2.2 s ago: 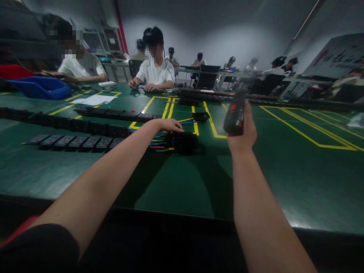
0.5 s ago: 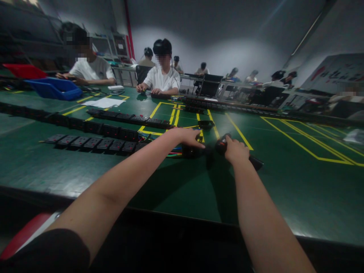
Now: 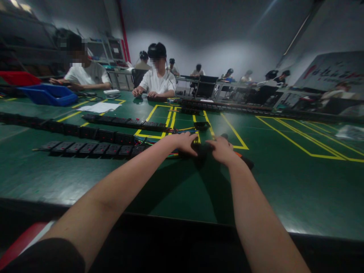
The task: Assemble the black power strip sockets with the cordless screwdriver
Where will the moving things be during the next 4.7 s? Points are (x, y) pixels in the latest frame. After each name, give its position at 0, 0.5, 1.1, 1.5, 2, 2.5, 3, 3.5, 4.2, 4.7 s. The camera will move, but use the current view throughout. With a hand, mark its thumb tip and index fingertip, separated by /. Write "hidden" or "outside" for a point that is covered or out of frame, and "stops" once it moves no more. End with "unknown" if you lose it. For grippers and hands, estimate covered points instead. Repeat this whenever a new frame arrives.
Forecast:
left hand: (198, 157)/(198, 134) (197, 156)/(196, 134) (197, 151)/(198, 137) (184, 126)/(183, 127) (178, 129)/(179, 125) (183, 133)/(183, 130) (183, 133)/(183, 131) (183, 131)/(183, 130) (186, 134)/(186, 130) (187, 135)/(187, 130)
right hand: (214, 149)/(206, 141) (212, 147)/(210, 145) (204, 137)/(201, 130) (199, 133)/(197, 125) (199, 131)/(198, 129) (200, 127)/(197, 125) (202, 130)/(199, 124) (200, 129)/(198, 124) (187, 135)/(184, 132) (186, 135)/(185, 133)

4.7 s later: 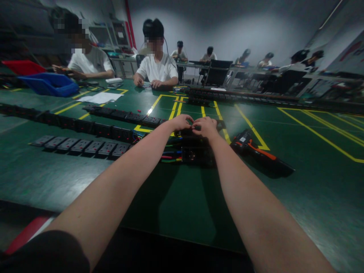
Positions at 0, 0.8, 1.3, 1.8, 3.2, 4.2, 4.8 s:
black power strip end module with wires: (212, 124) (208, 124) (206, 122) (207, 120) (205, 121) (199, 119) (199, 120)
left hand: (194, 130)/(193, 124) (184, 132)/(185, 131) (191, 129)/(192, 129) (197, 130)/(193, 131) (198, 132)/(203, 117) (196, 129)/(199, 118) (196, 130)/(200, 118)
right hand: (193, 130)/(192, 128) (218, 121)/(219, 120) (218, 114)/(219, 116) (219, 113)/(220, 114) (221, 109)/(219, 110) (200, 121)/(197, 120) (197, 123)/(197, 123)

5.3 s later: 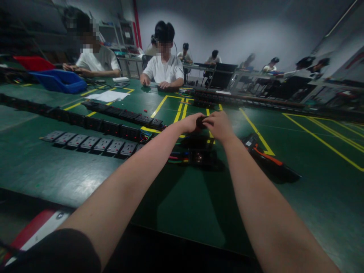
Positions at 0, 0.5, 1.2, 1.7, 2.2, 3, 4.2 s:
left hand: (201, 132)/(206, 121) (199, 133)/(202, 118) (191, 130)/(197, 129) (193, 130)/(198, 127) (196, 131)/(198, 129) (194, 132)/(197, 131) (194, 132)/(202, 127)
right hand: (205, 123)/(203, 121) (213, 124)/(213, 118) (215, 125)/(211, 118) (209, 123)/(211, 115) (203, 128)/(202, 130) (203, 129)/(202, 131) (215, 122)/(212, 121)

